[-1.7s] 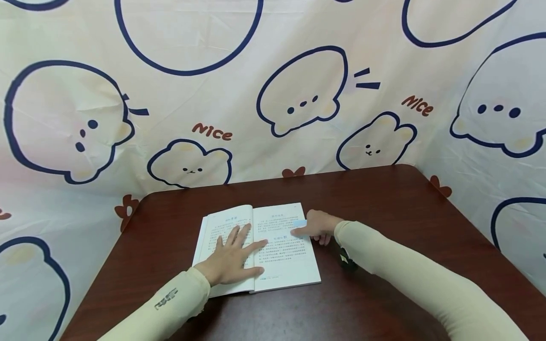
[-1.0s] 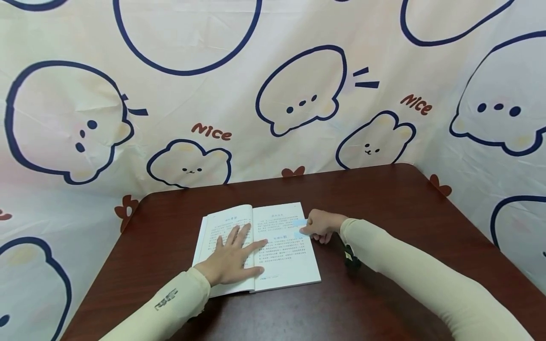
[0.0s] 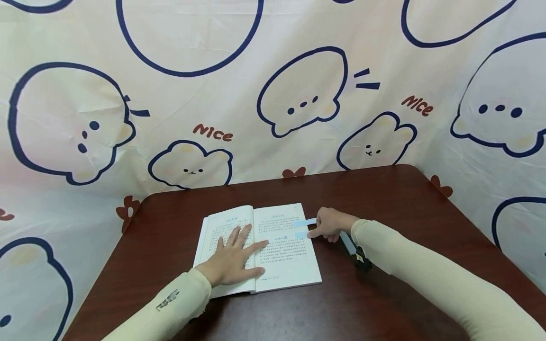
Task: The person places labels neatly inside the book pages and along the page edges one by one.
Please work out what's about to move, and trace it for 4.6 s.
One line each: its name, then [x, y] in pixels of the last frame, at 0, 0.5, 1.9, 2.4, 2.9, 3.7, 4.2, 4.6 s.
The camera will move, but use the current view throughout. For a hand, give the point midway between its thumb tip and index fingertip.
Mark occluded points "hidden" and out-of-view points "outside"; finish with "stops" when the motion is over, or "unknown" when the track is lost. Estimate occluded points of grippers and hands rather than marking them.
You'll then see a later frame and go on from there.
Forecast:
right hand: [310, 237] [314, 230] [329, 233] [330, 236] stops

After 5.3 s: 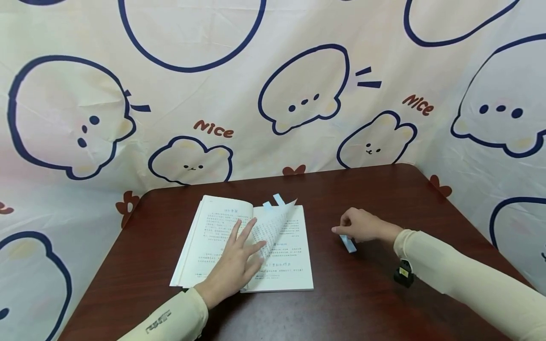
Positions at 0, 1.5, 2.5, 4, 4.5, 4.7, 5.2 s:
left hand: [259, 250] [231, 250] [237, 252] [256, 258] [255, 263] [257, 262] [264, 259]
right hand: [332, 233] [331, 241] [319, 249] [323, 249] [324, 245] [327, 240] [329, 236]

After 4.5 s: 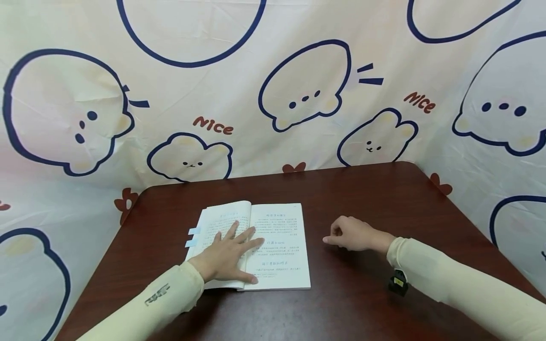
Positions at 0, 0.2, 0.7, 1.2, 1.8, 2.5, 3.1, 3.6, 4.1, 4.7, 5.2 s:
open white book: [248, 244] [248, 244] [253, 244] [262, 242] stops
left hand: [255, 260] [257, 259] [263, 256] [273, 255] stops
right hand: [324, 242] [327, 237] [329, 234] [335, 236] [337, 237] [337, 239] [336, 233] [332, 229] [330, 233] [330, 231] [331, 227]

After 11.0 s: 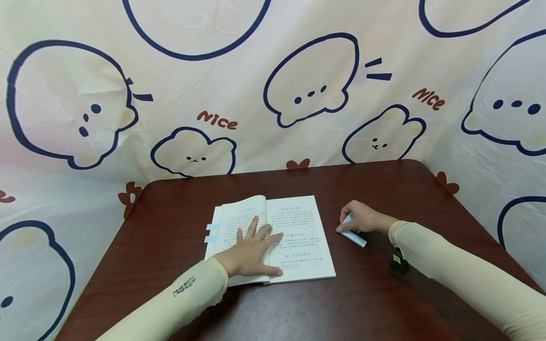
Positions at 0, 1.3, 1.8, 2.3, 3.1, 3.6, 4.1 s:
right hand: [335, 229] [335, 229] [336, 226] [336, 224] [335, 221] [335, 220] [337, 215]

